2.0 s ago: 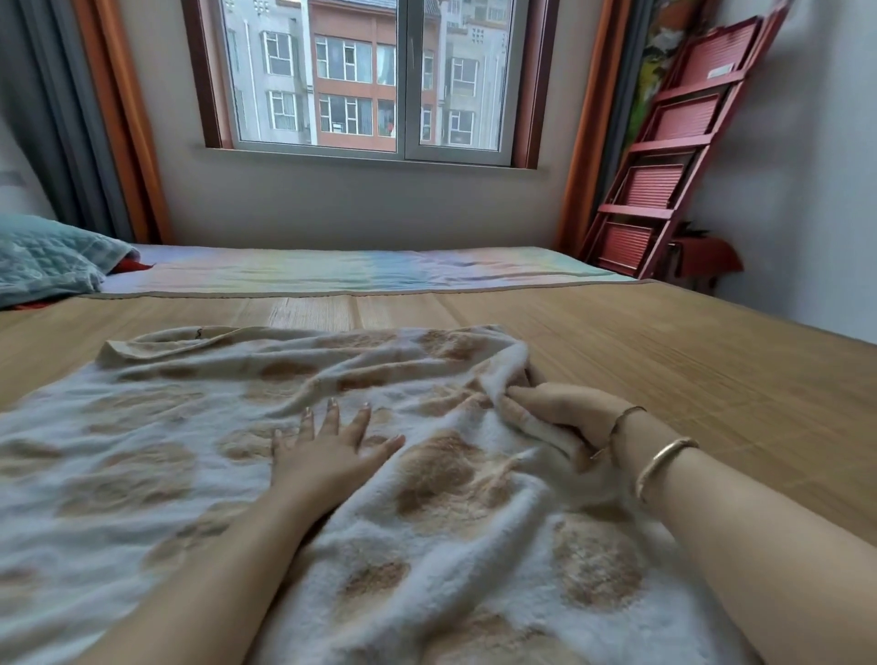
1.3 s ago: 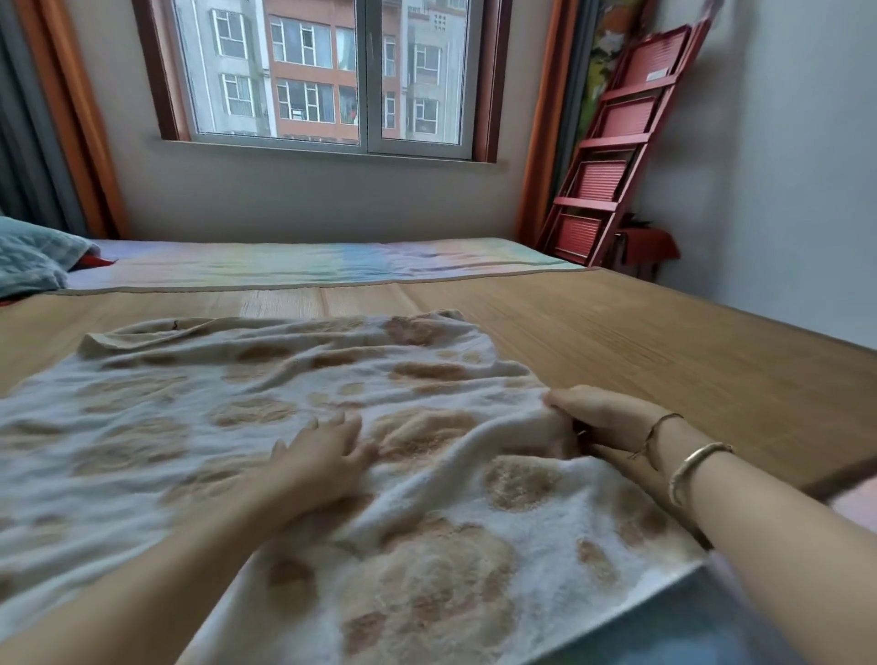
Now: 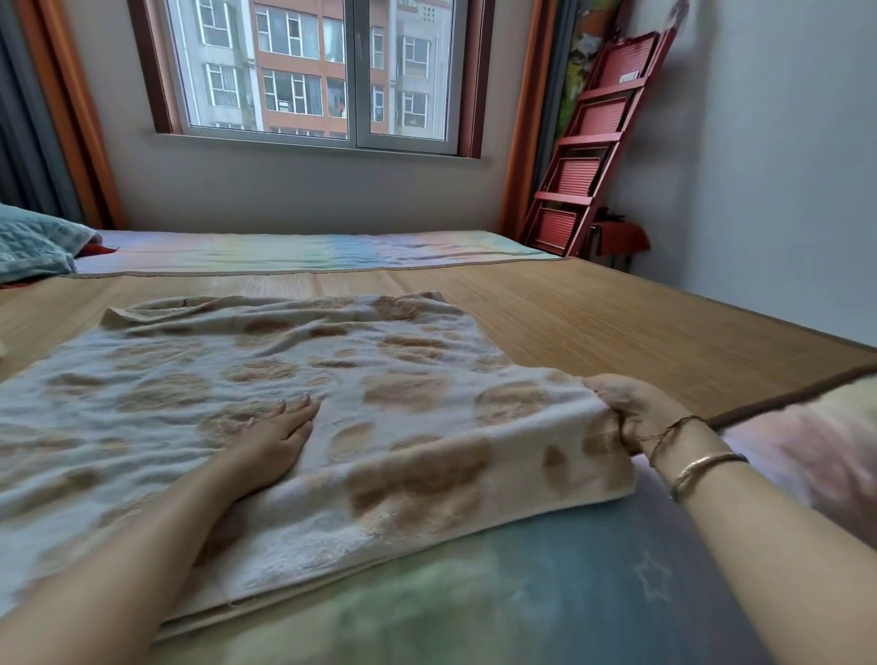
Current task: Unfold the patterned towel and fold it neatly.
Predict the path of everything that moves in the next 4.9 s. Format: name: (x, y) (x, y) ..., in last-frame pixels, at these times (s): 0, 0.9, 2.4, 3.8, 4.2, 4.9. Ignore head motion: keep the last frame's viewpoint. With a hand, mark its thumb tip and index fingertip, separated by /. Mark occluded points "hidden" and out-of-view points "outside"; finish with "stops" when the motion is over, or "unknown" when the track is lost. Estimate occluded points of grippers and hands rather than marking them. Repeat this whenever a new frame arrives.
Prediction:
white towel with brown pattern: (267, 404) (258, 412) (379, 340) (315, 348) (310, 375) (343, 358)
left hand: (311, 420)/(323, 394) (351, 436)/(343, 418) (437, 276)/(435, 276) (453, 345)/(457, 346) (499, 361)/(500, 354) (482, 337)/(477, 333)
right hand: (551, 387)/(551, 416) (553, 391)/(568, 376) (434, 285)/(438, 283) (486, 338)/(499, 341) (523, 393)/(538, 399) (524, 381)/(519, 374)

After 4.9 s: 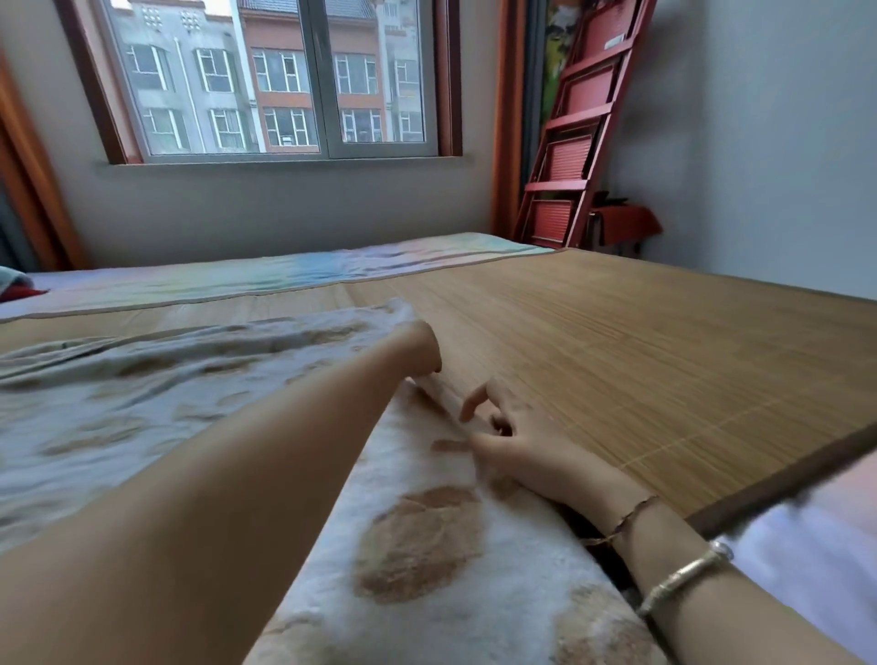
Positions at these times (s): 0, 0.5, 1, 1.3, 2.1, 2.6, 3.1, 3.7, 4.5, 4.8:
white towel with brown pattern: (178, 418) (11, 497) outside outside outside outside outside outside outside outside
left hand: (427, 359)/(426, 354) (25, 279)/(112, 259) outside outside outside outside outside outside outside/(29, 609) (214, 453)/(245, 483)
right hand: (456, 436)/(457, 419) (79, 349)/(20, 304) outside outside outside outside outside/(39, 427) outside/(30, 505) (151, 552)/(146, 481) (376, 467)/(425, 393)

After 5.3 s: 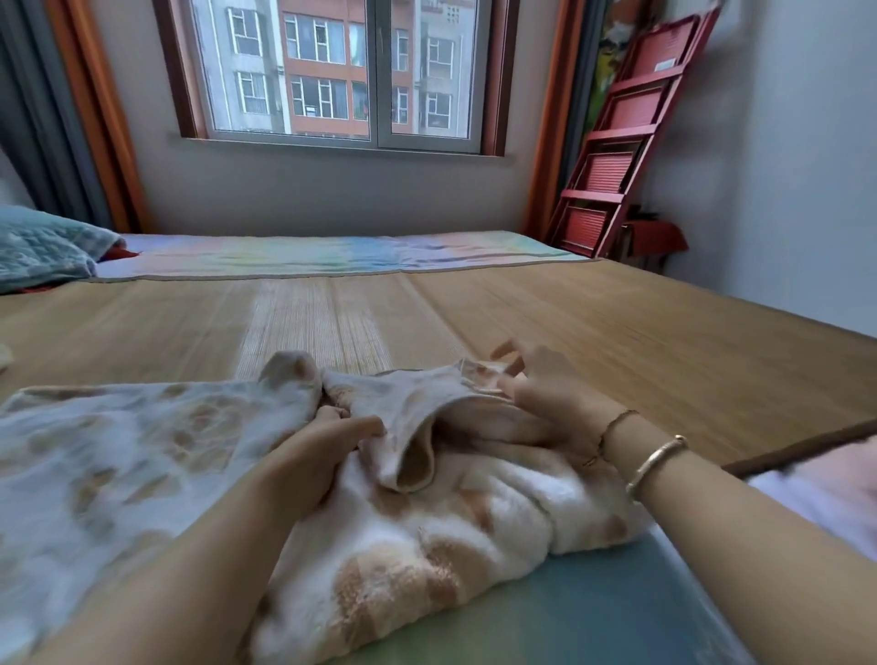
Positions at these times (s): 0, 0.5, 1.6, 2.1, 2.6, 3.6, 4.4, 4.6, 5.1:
white towel with brown pattern: (281, 473) (359, 467) (323, 487) (286, 508) (277, 512) (297, 484) (303, 462) (309, 462) (282, 466)
left hand: (395, 429)/(373, 427) (443, 379)/(431, 365) (484, 413)/(453, 394) (357, 612)/(354, 467) outside/(23, 561) outside (127, 422)/(140, 384) (322, 402)/(324, 378) (325, 417)/(318, 390)
right hand: (491, 377)/(489, 365) (535, 346)/(536, 381) (621, 433)/(636, 412) (469, 572)/(427, 477) (530, 546)/(452, 485) (446, 406)/(441, 398) (412, 386)/(425, 363) (371, 377)/(378, 366) (551, 381)/(560, 369)

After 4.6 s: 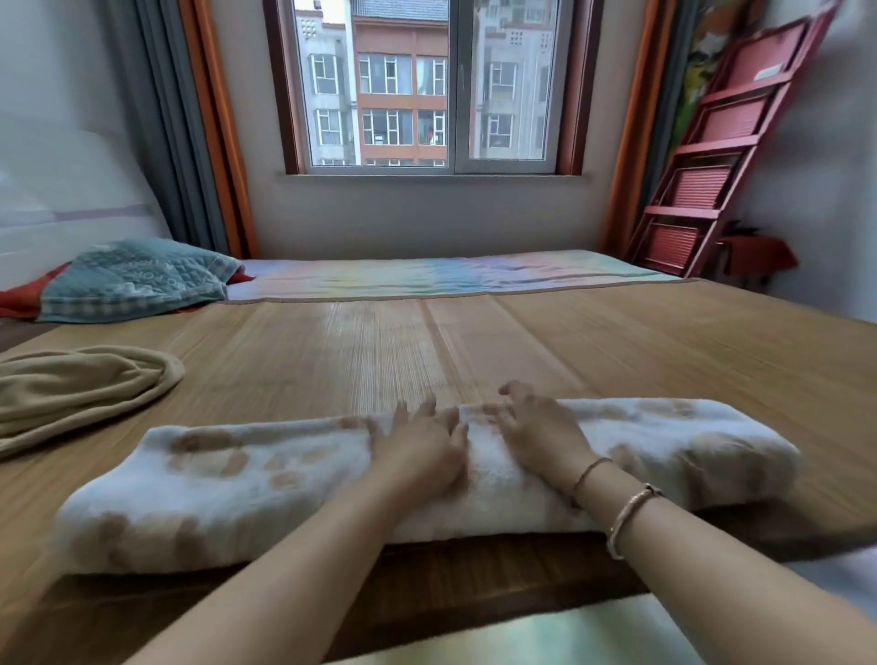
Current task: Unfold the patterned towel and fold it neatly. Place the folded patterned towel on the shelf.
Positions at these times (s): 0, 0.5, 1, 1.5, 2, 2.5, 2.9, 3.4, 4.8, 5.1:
white towel with brown pattern: (445, 477) (419, 479) (462, 471) (437, 473) (470, 490) (542, 530) (360, 505) (398, 484) outside hidden
left hand: (461, 422)/(454, 399) (457, 436)/(444, 409) (558, 440)/(533, 407) (575, 458)/(532, 411) (655, 455)/(647, 443) (588, 360)/(598, 367) (246, 365)/(312, 413) (297, 410)/(292, 402) outside unknown
right hand: (502, 401)/(503, 390) (680, 411)/(683, 399) (734, 393)/(748, 419) (725, 442)/(743, 455) (760, 385)/(751, 391) (660, 283)/(674, 277) (271, 352)/(281, 362) (447, 355)/(442, 345) outside unknown

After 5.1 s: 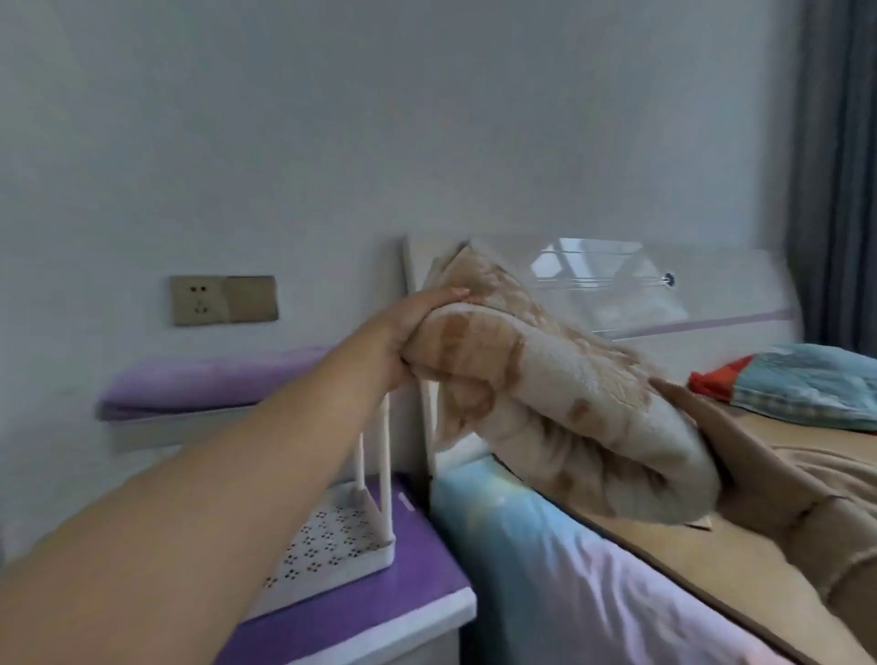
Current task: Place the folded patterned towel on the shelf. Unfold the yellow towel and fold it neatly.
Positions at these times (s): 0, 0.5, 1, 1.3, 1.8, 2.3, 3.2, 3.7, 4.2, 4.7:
white towel with brown pattern: (555, 391) (343, 260) (259, 342) (262, 337) (273, 349) (242, 343) hidden hidden hidden hidden
yellow towel: (836, 476) (836, 476) (836, 476) (836, 476) (836, 476) (836, 476) (738, 473) (784, 512) outside outside
left hand: (469, 293)/(476, 311) (245, 195)/(253, 206) (185, 328)/(188, 350) (170, 329)/(169, 343) (232, 326)/(224, 347) (393, 336)/(394, 337) (669, 497)/(668, 504) outside outside unknown
right hand: (655, 379)/(617, 389) (429, 227)/(430, 249) (354, 333)/(370, 323) (373, 329)/(381, 317) (347, 359)/(328, 328) (520, 408)/(489, 353) (750, 524)/(743, 502) outside unknown

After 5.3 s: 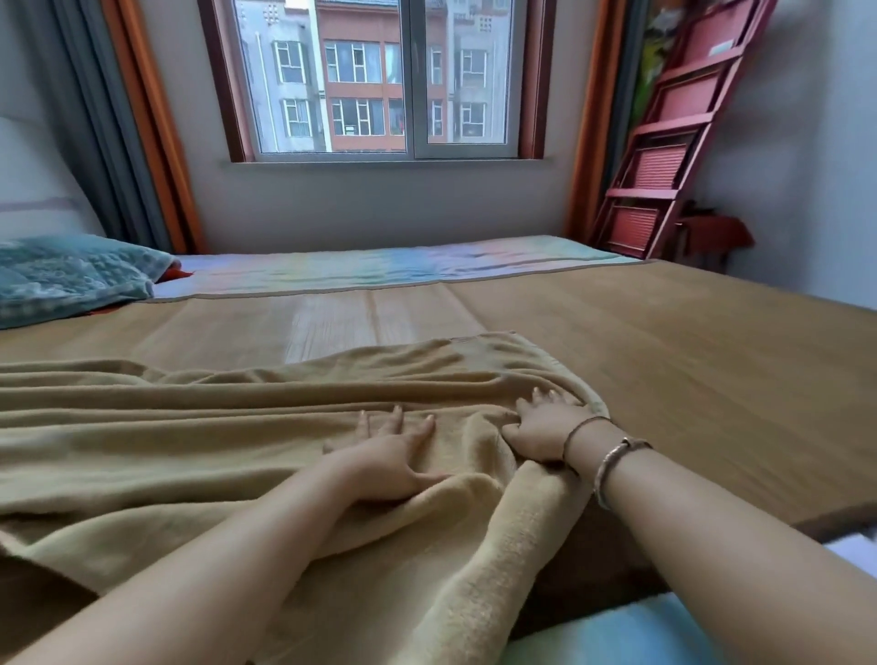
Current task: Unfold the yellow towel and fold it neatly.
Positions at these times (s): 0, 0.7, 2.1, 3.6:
yellow towel: (288, 446) (450, 387) (474, 416) (431, 373)
left hand: (458, 475)/(437, 410) (595, 365)/(547, 348) (654, 510)/(611, 444) (572, 383)/(557, 392)
right hand: (499, 419)/(518, 392) (608, 342)/(606, 325) (791, 491)/(812, 468) (773, 378)/(729, 366)

